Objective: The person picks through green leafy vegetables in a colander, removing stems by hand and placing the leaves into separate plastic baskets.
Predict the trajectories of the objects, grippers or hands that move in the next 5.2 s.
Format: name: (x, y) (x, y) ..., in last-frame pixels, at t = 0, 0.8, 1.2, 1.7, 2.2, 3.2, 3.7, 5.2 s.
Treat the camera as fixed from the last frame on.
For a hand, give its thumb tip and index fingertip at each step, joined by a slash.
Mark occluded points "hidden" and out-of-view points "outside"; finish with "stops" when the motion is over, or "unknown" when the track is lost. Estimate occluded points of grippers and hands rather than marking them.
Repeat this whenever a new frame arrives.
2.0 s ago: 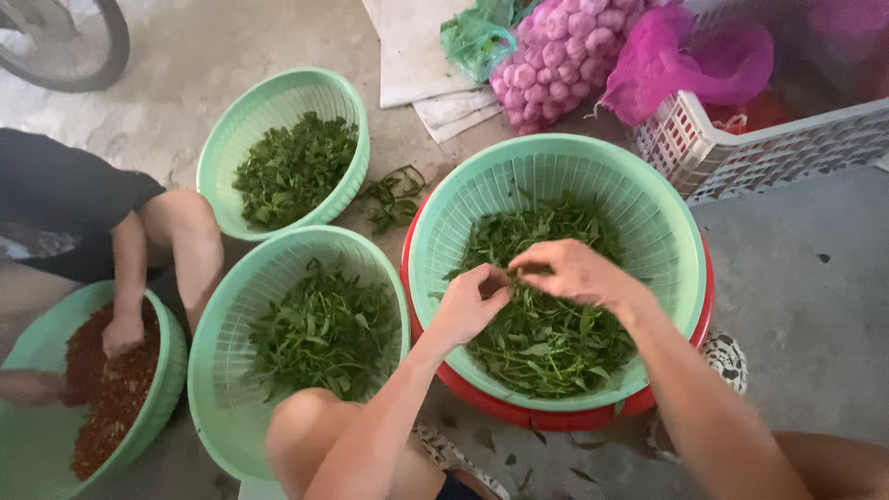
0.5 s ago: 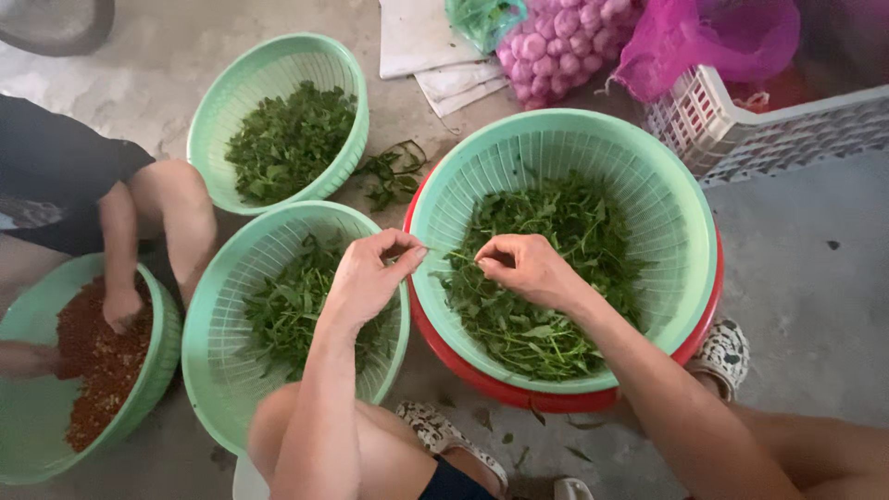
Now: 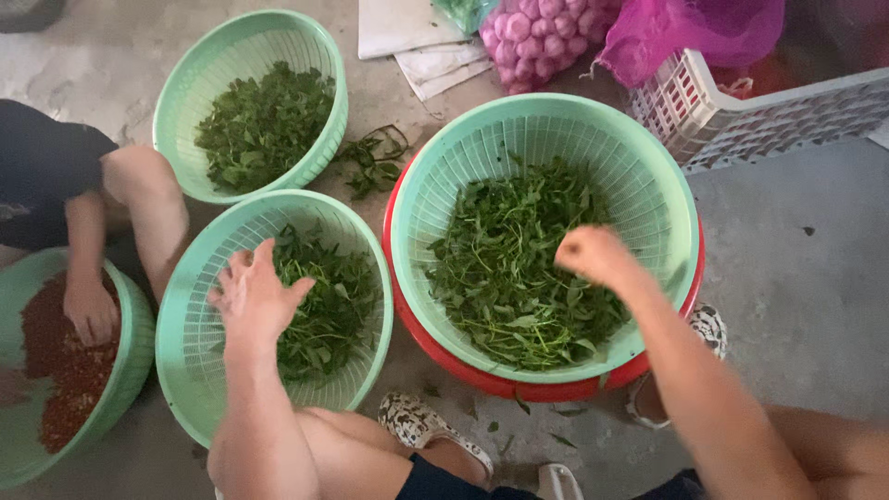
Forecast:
green leafy sprig: hidden (540, 257) (503, 251) (498, 266) hidden hidden hidden hidden
left hand: (311, 278)/(275, 240) (526, 262)/(527, 256) (474, 259)/(475, 258) (486, 269)/(489, 263) (500, 366)/(508, 314) (425, 252)/(422, 232) (400, 272)/(392, 257) (463, 222)/(466, 225)
right hand: (568, 256)/(569, 254) (554, 262)/(550, 255) (586, 239)/(584, 225) (505, 268)/(508, 260) (390, 242)/(371, 211) (473, 258)/(468, 251) (478, 268)/(473, 260) (517, 212)/(509, 213)

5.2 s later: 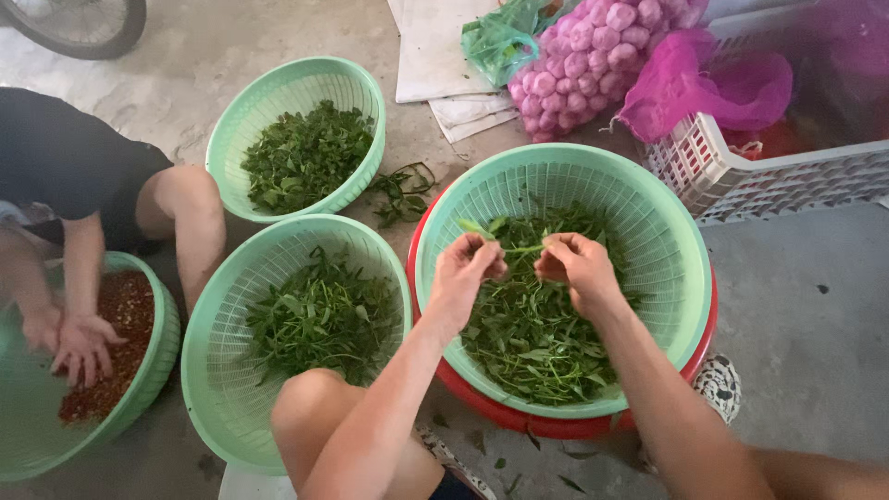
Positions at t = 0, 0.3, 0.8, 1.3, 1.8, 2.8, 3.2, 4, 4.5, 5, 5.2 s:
green sprig with a pale leaf tip: (511, 249) (511, 250) (509, 247) (433, 254) hidden hidden hidden hidden hidden hidden hidden
long green leafy sprig: hidden hidden hidden hidden hidden (492, 206) (543, 241) (532, 204) (521, 243) (496, 242) (495, 239)
left hand: (495, 249)/(498, 252) (498, 253)/(500, 252) (496, 256)/(492, 256) (433, 268)/(427, 255) (365, 287)/(337, 255) (477, 223)/(468, 208) (500, 231)/(472, 196) (516, 246)/(516, 242) (518, 249)/(516, 246) (482, 231)/(485, 236) (475, 230)/(480, 223)
right hand: (545, 245)/(537, 245) (529, 263)/(519, 246) (568, 237)/(562, 214) (588, 220)/(592, 215) (522, 307)/(522, 271) (612, 245)/(611, 228) (568, 257)/(569, 252) (590, 245)/(598, 211) (532, 254)/(531, 250) (547, 260)/(543, 269) (573, 231)/(560, 242)

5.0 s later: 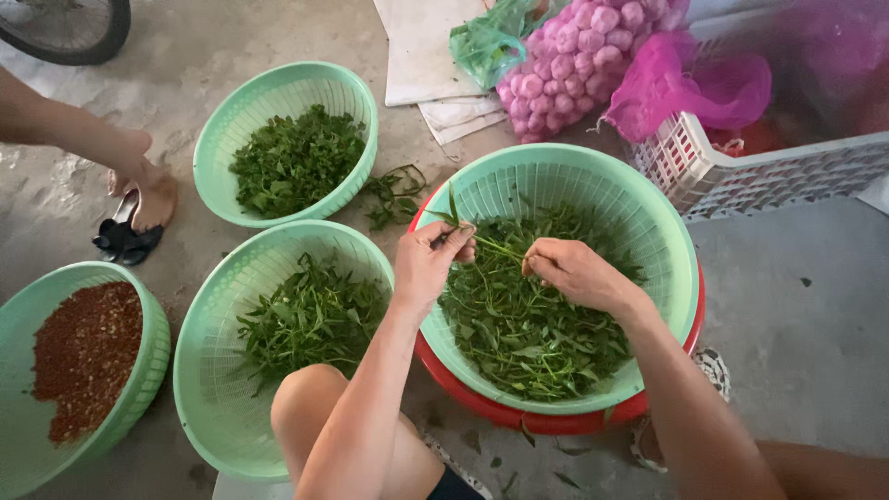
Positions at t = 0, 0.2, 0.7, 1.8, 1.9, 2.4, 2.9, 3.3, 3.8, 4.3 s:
left hand: (469, 229)/(472, 234) (462, 229)/(467, 222) (302, 297)/(238, 266) (509, 269)/(512, 269) (506, 269)/(507, 268) (479, 246)/(483, 247) (493, 266)/(495, 260) (502, 273)/(505, 265) (504, 272)/(507, 275) (500, 276)/(498, 275)
right hand: (534, 257)/(530, 266) (559, 228)/(547, 239) (585, 261)/(586, 260) (534, 238)/(522, 236) (521, 253)/(517, 252) (525, 263)/(527, 267) (534, 245)/(531, 254) (518, 253)/(518, 250) (521, 256)/(524, 255) (547, 229)/(537, 223)

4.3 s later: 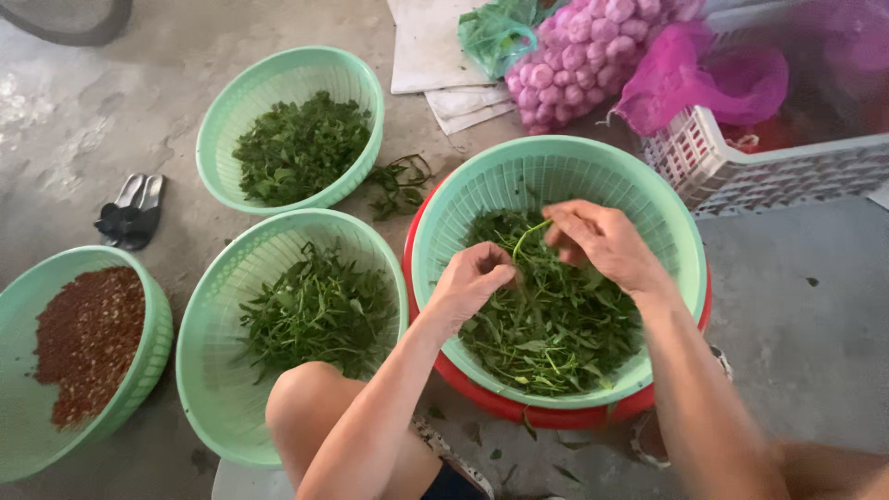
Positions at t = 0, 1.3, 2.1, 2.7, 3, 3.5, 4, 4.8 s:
forked green vegetable sprig: hidden hidden (518, 236) (560, 233) (573, 226) (523, 212) (536, 220) (532, 230)
left hand: (509, 273)/(507, 272) (352, 263)/(348, 248) (436, 251)/(433, 235) (524, 274)/(517, 259) (542, 266)/(519, 223) (504, 240)/(519, 245) (519, 250)/(525, 249) (507, 239)/(514, 232)
right hand: (559, 227)/(549, 220) (575, 215)/(579, 207) (519, 231)/(514, 228) (562, 227)/(557, 224) (571, 225)/(568, 224) (625, 205)/(623, 208) (532, 239)/(524, 237) (521, 253)/(518, 251)

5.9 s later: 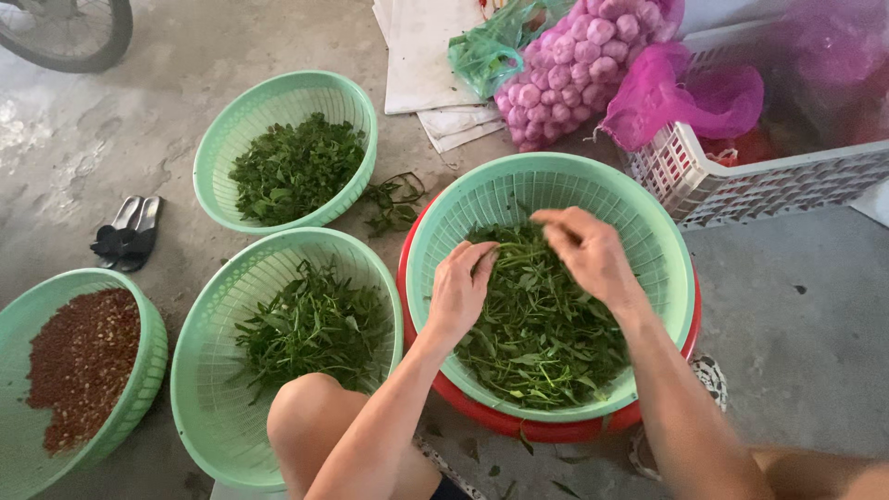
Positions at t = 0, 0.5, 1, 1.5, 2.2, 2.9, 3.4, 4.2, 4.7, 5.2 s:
forked green vegetable sprig: (506, 246) (510, 247) (492, 247) (495, 242) (503, 272) (454, 282) hidden hidden hidden hidden
left hand: (493, 253)/(493, 242) (502, 258)/(502, 248) (488, 255)/(487, 248) (489, 253)/(488, 244) (503, 276)/(505, 268) (448, 294)/(457, 283) (301, 282)/(246, 256) (481, 277)/(499, 249) (481, 274)/(485, 269) (461, 277)/(466, 274)
right hand: (550, 236)/(537, 224) (546, 237)/(535, 244) (519, 277)/(519, 272) (547, 239)/(527, 259) (533, 246)/(520, 238) (467, 273)/(464, 263) (603, 247)/(606, 229) (523, 292)/(516, 269) (537, 271)/(523, 235) (536, 267)/(536, 263)

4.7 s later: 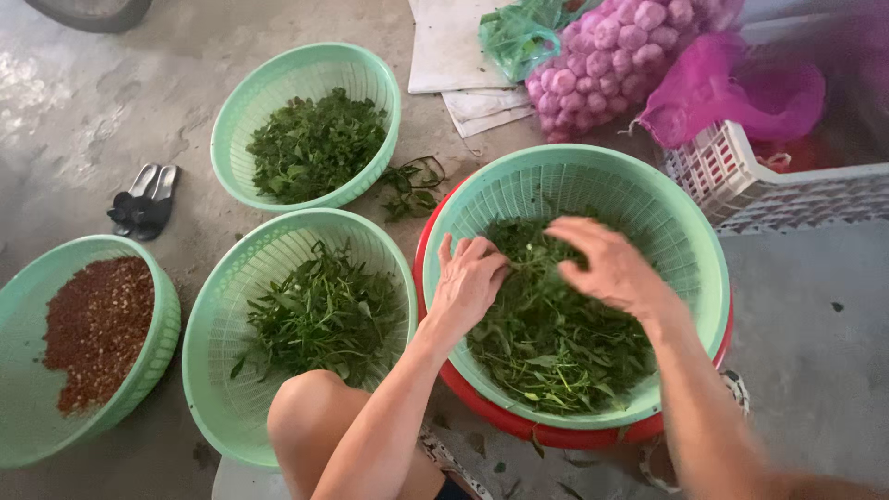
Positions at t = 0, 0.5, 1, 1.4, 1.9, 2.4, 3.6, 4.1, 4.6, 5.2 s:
small green leafy sprig: (522, 269) (520, 265) (499, 271) hidden hidden hidden hidden hidden hidden hidden
thick-stemmed green sprig: hidden hidden hidden hidden hidden hidden (533, 250) (549, 242) (525, 254) (509, 241)
left hand: (503, 270)/(507, 265) (482, 273)/(487, 270) (471, 273)/(475, 267) (423, 269)/(438, 268) (396, 279)/(371, 245) (458, 285)/(443, 259) (514, 281)/(509, 285) (525, 283)/(519, 275) (495, 274)/(495, 273) (512, 269)/(520, 265)
right hand: (562, 270)/(550, 232) (561, 266)/(561, 261) (531, 274)/(524, 260) (553, 239)/(552, 236) (533, 308)/(527, 300) (542, 303)/(525, 277) (579, 238)/(570, 240) (530, 271)/(528, 276) (619, 253)/(621, 243) (608, 210)/(583, 207)

